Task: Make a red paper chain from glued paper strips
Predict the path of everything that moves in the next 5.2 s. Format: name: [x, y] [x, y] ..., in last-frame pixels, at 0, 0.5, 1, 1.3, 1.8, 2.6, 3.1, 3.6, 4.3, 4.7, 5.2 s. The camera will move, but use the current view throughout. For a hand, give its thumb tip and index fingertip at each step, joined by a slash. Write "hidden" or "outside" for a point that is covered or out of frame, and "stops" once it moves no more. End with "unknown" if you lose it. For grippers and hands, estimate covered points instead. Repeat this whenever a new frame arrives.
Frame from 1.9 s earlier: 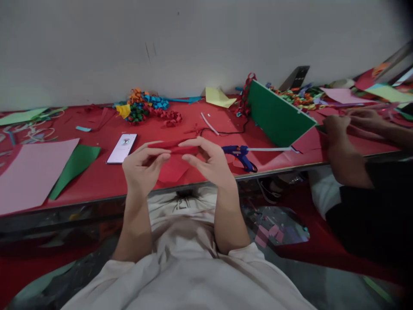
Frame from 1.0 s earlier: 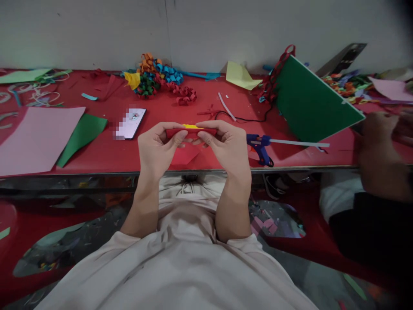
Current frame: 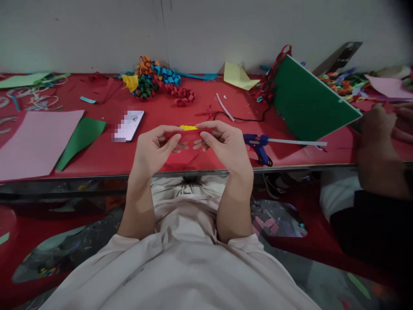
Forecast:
folded red paper strip: [188, 135] [186, 137] [187, 135] [188, 132] [185, 135] [184, 153] [184, 154] [183, 156] [182, 158] [187, 158] [177, 146]
left hand: [184, 135]/[182, 132] [191, 139]/[188, 136] [192, 135]/[189, 135] [190, 133]/[188, 133] [186, 133]/[180, 132] [183, 147]/[182, 141] [184, 153]/[184, 153] [174, 155]/[176, 153] [163, 174]/[175, 162] [177, 159]/[176, 157] [170, 144]/[169, 140]
right hand: [199, 134]/[196, 129] [194, 135]/[196, 133] [197, 135]/[195, 131] [194, 134]/[195, 131] [194, 130]/[197, 137] [193, 146]/[188, 140] [190, 151]/[187, 155] [192, 158]/[187, 156] [199, 166]/[193, 158] [196, 160]/[195, 158] [190, 150]/[186, 147]

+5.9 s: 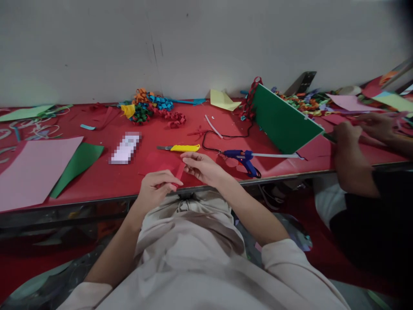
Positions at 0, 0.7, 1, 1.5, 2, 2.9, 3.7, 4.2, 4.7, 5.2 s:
folded red paper strip: [181, 171] [172, 171] [173, 167] [173, 169] [177, 180] [181, 186] [190, 132] [194, 132] stops
red paper square: [172, 167] [172, 167] [172, 167] [172, 167] [172, 167] [172, 167] [172, 167] [168, 181] [178, 189] [177, 190]
left hand: [180, 183]/[180, 185] [172, 173]/[175, 172] [167, 172]/[171, 168] [174, 172]/[177, 167] [170, 181]/[177, 190] [168, 178]/[167, 166] [164, 188]/[172, 182] [165, 175]/[161, 172] [168, 171]/[171, 173] [168, 176]/[170, 173]
right hand: [181, 159]/[182, 157] [183, 156]/[184, 155] [178, 172]/[179, 181] [176, 175]/[178, 183] [179, 177]/[174, 171] [183, 187]/[181, 187] [189, 145]/[188, 142] [183, 168]/[184, 172] [186, 174]/[177, 172] [190, 176]/[179, 174]

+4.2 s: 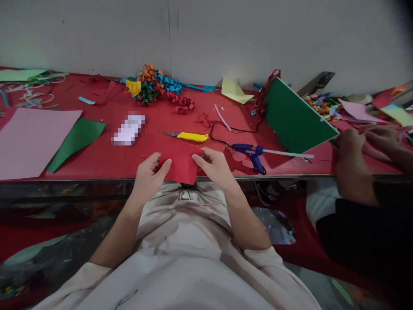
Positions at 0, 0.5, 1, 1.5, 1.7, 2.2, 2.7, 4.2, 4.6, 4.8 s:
red paper square: [181, 166] [186, 177] [183, 177] [165, 155] stops
folded red paper strip: hidden hidden hidden hidden [204, 112] [195, 116] [184, 139] [207, 157] [205, 158] [204, 159]
blue hot glue gun: [252, 152] [252, 152] [252, 152] [252, 152] [252, 152] [252, 152] [252, 152] [249, 150] [232, 166] [230, 165]
left hand: [172, 160]/[167, 157] [177, 157]/[178, 160] [175, 162]/[177, 160] [158, 142]/[152, 129] [162, 143]/[162, 133] [172, 144]/[174, 138] [191, 142]/[188, 138] [200, 164]/[197, 161] [200, 163]/[197, 165] [199, 163]/[197, 165]
right hand: [192, 156]/[191, 160] [195, 162]/[185, 159] [197, 165]/[186, 161] [208, 120]/[206, 119] [209, 116]/[206, 116] [200, 119]/[199, 118] [191, 151]/[185, 149] [246, 157]/[246, 154] [231, 174]/[231, 175] [228, 173]/[230, 172]

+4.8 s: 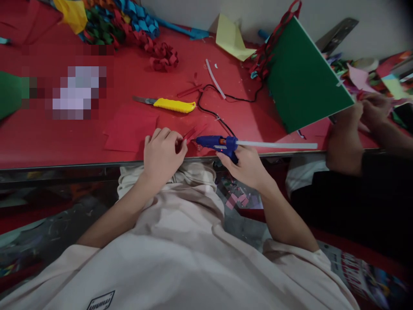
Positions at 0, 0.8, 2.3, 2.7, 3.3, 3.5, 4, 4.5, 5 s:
folded red paper strip: [188, 136] [188, 137] [194, 158] [190, 166] [186, 167] [186, 166] [182, 171] [179, 175] [174, 165]
blue hot glue gun: [220, 144] [226, 134] [244, 133] stops
left hand: [182, 142]/[180, 144] [181, 143]/[180, 145] [173, 159]/[170, 161] [168, 169]/[164, 171] [167, 174]/[168, 169] [166, 168]/[162, 157] [182, 169]/[180, 168] [176, 177]/[182, 174] [164, 167]/[167, 164]
right hand: [218, 153]/[219, 152] [222, 144]/[223, 140] [214, 168]/[221, 142] [210, 168]/[205, 161] [203, 174]/[203, 171] [204, 171]/[209, 166] [189, 174]/[188, 170] [182, 176]/[181, 177] [187, 165]/[181, 164]

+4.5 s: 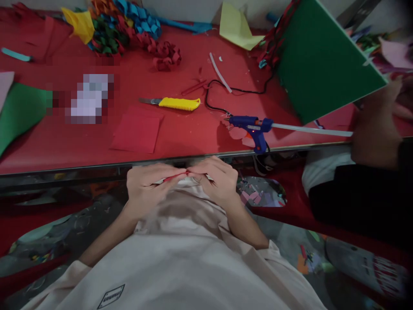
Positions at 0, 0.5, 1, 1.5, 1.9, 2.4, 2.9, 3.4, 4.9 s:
folded red paper strip: [187, 173] [182, 163] [222, 54] [214, 72] [209, 83] stops
folded red paper strip: hidden hidden [187, 75] [180, 76] [184, 134] [180, 137] [178, 137] [177, 137] [181, 136]
blue hot glue gun: [254, 127] [254, 127] [254, 127] [254, 127] [254, 127] [246, 127] [207, 141] [205, 140] [239, 124]
left hand: [183, 175]/[188, 172] [171, 165]/[173, 162] [189, 58]/[185, 66] [175, 86]/[171, 85] [170, 139]/[174, 135] [171, 142]/[177, 137] [169, 144]/[174, 141] [169, 144]/[174, 142] [165, 145]/[168, 142]
right hand: [189, 173]/[188, 174] [194, 162]/[188, 161] [232, 55]/[232, 60] [192, 81]/[188, 76] [220, 143]/[218, 137] [237, 137]/[236, 131] [203, 151]/[209, 147] [201, 150]/[208, 143] [232, 131]/[236, 132]

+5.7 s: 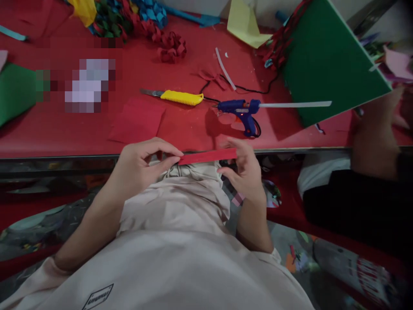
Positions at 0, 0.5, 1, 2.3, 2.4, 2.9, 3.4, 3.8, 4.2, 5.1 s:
red paper square: [138, 122] [138, 122] [138, 122] [138, 122] [138, 122] [138, 122] [138, 122] [138, 122] [138, 122] [164, 131]
folded red paper strip: [206, 157] [196, 160] [188, 161] [186, 159] [182, 160] [171, 153] [183, 158] [208, 65] [213, 65] [213, 65]
left hand: [176, 156]/[178, 154] [180, 168]/[183, 158] [184, 162]/[186, 161] [180, 184]/[189, 185] [178, 171]/[183, 176] [170, 150]/[182, 140] [181, 163]/[187, 170] [213, 79]/[201, 75] [183, 55]/[177, 62] [139, 139]/[133, 119]
right hand: [220, 165]/[228, 141] [205, 163]/[205, 157] [191, 162]/[189, 162] [192, 144]/[185, 123] [192, 151]/[182, 131] [171, 170]/[183, 148] [197, 154]/[199, 142] [242, 161]/[252, 138] [227, 164]/[217, 156] [190, 120]/[187, 115]

